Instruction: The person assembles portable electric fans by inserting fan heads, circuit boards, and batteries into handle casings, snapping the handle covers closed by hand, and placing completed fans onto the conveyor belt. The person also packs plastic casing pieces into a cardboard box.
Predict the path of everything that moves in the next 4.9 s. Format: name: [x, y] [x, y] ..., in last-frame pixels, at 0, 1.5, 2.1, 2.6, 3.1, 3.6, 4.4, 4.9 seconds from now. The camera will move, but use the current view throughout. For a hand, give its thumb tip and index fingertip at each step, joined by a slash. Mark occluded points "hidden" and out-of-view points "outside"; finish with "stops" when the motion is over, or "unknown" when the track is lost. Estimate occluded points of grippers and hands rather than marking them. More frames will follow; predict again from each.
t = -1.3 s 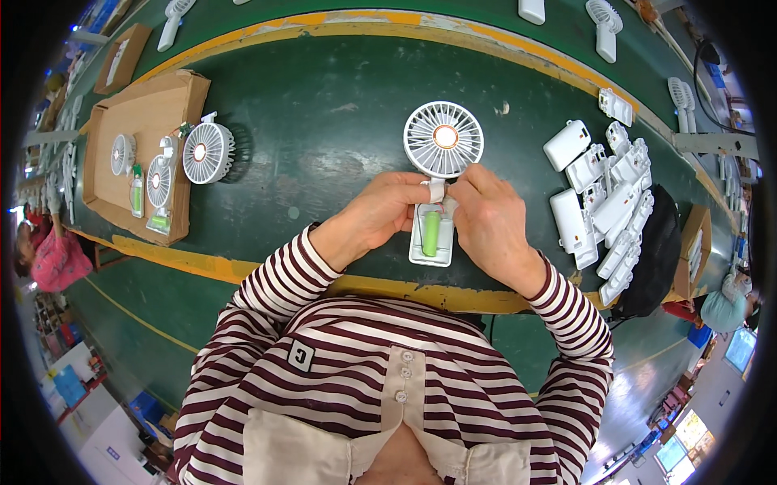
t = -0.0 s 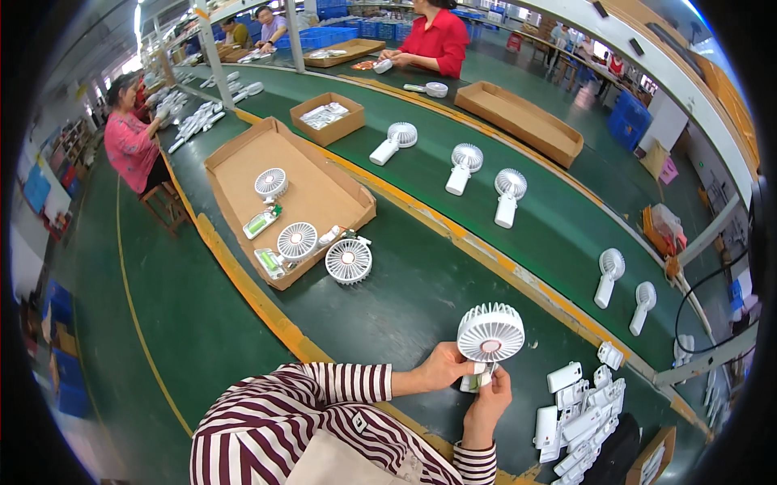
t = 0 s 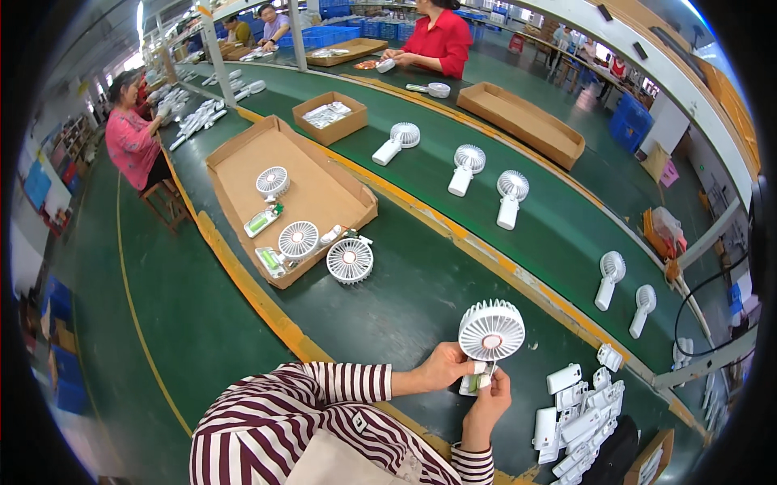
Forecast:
white handheld fan: [489, 341] [476, 351] [479, 355] [476, 358] [479, 351] [479, 350] [481, 352] [496, 353]
white plastic handle cover: [563, 378] [565, 366] [524, 378] [521, 376] [484, 390] [465, 387] [464, 394] [472, 395]
left hand: [480, 363]/[488, 353] [462, 371]/[468, 373] [470, 376]/[475, 377] [468, 373]/[470, 378] [471, 355]/[475, 370] [472, 351]/[477, 369] [476, 376]/[478, 378] [484, 375]/[490, 376]
right hand: [485, 374]/[493, 364] [556, 366]/[571, 370] [512, 399]/[537, 381] [513, 396]/[534, 379] [477, 407]/[502, 387] [458, 402]/[481, 387] [451, 403]/[479, 388] [469, 390]/[472, 387]

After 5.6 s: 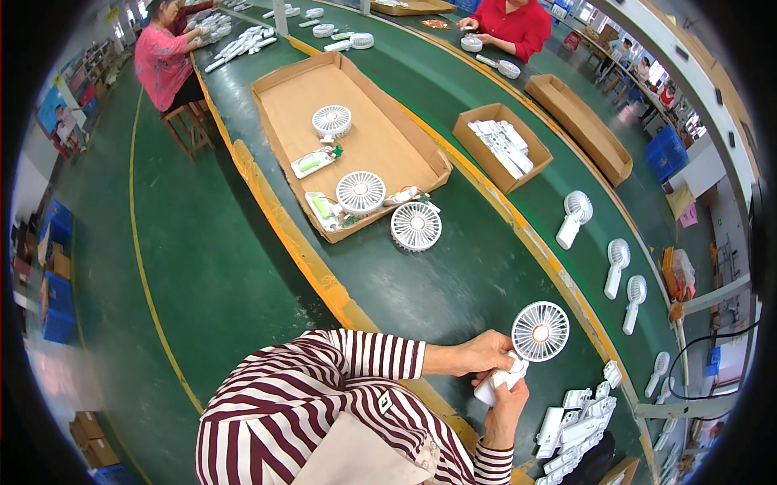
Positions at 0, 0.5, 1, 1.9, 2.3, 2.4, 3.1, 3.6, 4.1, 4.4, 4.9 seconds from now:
white handheld fan: [533, 343] [492, 323] [511, 313] [633, 292] [634, 306] stops
white plastic handle cover: [499, 380] [477, 369] [490, 352] hidden hidden hidden hidden hidden hidden hidden hidden
small cardboard box: [503, 147] [503, 147] [503, 147] [503, 147] [503, 147] [503, 147] [552, 200] [555, 204] [551, 213] [556, 252] [567, 310]
bunch of white casing pieces: [501, 145] [501, 145] [501, 145] [501, 145] [501, 145] [501, 145] [556, 201] [560, 206] [557, 212] [559, 257] [558, 311]
left hand: [513, 366]/[519, 366] [484, 360]/[500, 351] [495, 343]/[507, 339] [501, 333]/[504, 331] [505, 334]/[507, 333] [507, 338]/[508, 336] [531, 342]/[527, 342] [538, 346]/[548, 336] [538, 310]/[538, 288] [536, 285]/[534, 284] [510, 291]/[512, 287]
right hand: [498, 372]/[498, 364] [472, 364]/[477, 351] [482, 355]/[483, 342] [606, 291]/[619, 291] [587, 262]/[607, 258] [580, 256]/[601, 250] [566, 257]/[580, 245] [577, 268]/[585, 261] [569, 272]/[573, 269] [541, 308]/[546, 305] [533, 367]/[556, 357]

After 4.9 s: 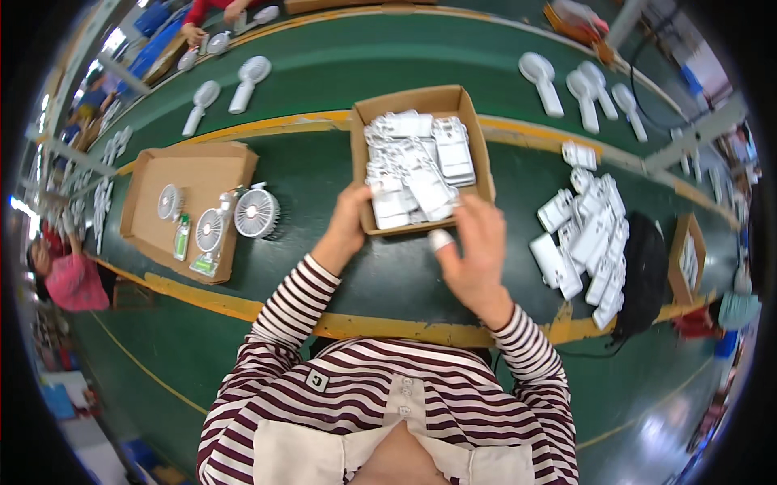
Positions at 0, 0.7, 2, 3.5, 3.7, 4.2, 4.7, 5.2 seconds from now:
small cardboard box: [420, 160] [499, 190] [493, 195] [719, 274] [723, 257] [735, 264] [730, 290] [667, 203]
bunch of white casing pieces: [416, 167] [498, 200] [499, 204] [710, 271] [695, 267] stops
left hand: [374, 188]/[382, 180] [463, 201]/[470, 199] [478, 186]/[489, 186] [443, 152]/[444, 148] [447, 152]/[446, 149] [445, 156]/[447, 150] [452, 159]/[454, 152] [459, 185]/[461, 176]
right hand: [446, 238]/[458, 211] [554, 262]/[566, 234] [576, 256]/[578, 227] [719, 280]/[729, 288] [712, 270]/[728, 270] [724, 278]/[740, 282] [728, 309]/[726, 322] [691, 274]/[676, 261]

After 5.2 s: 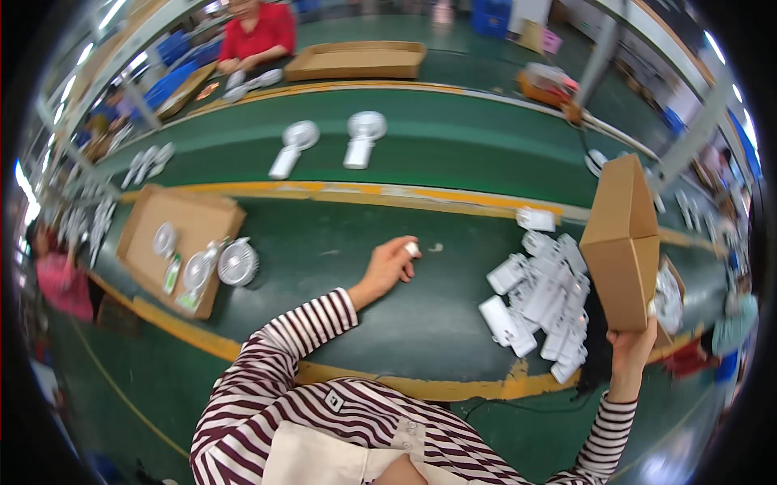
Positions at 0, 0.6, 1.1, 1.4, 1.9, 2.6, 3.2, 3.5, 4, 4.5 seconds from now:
small cardboard box: [622, 242] [366, 183] [328, 56] [329, 58] [329, 58] [329, 58] hidden hidden hidden hidden
round white fan head: [238, 263] [238, 263] [238, 263] [238, 263] [238, 263] [230, 256] [409, 279] [381, 267] [367, 250] [381, 262]
handle casing with green battery and wired board: hidden [212, 254] [212, 254] [212, 254] [212, 254] [212, 216] [339, 314] [340, 315] [354, 316] [347, 324]
left hand: [411, 248]/[415, 240] [387, 287]/[394, 275] [393, 292]/[400, 280] [392, 291]/[399, 281] [361, 280]/[363, 269] [208, 219]/[206, 211] [328, 348]/[337, 329] [313, 330]/[325, 302] [337, 322]/[357, 297] [341, 325]/[340, 313]
right hand: [653, 306]/[635, 297] [398, 198]/[385, 215] [332, 50]/[339, 63] [321, 164]/[324, 169] [388, 292]/[388, 279] [403, 314]/[404, 298] [433, 300]/[436, 286] [457, 290]/[464, 279] [359, 257]/[387, 226] [374, 261]/[407, 235]

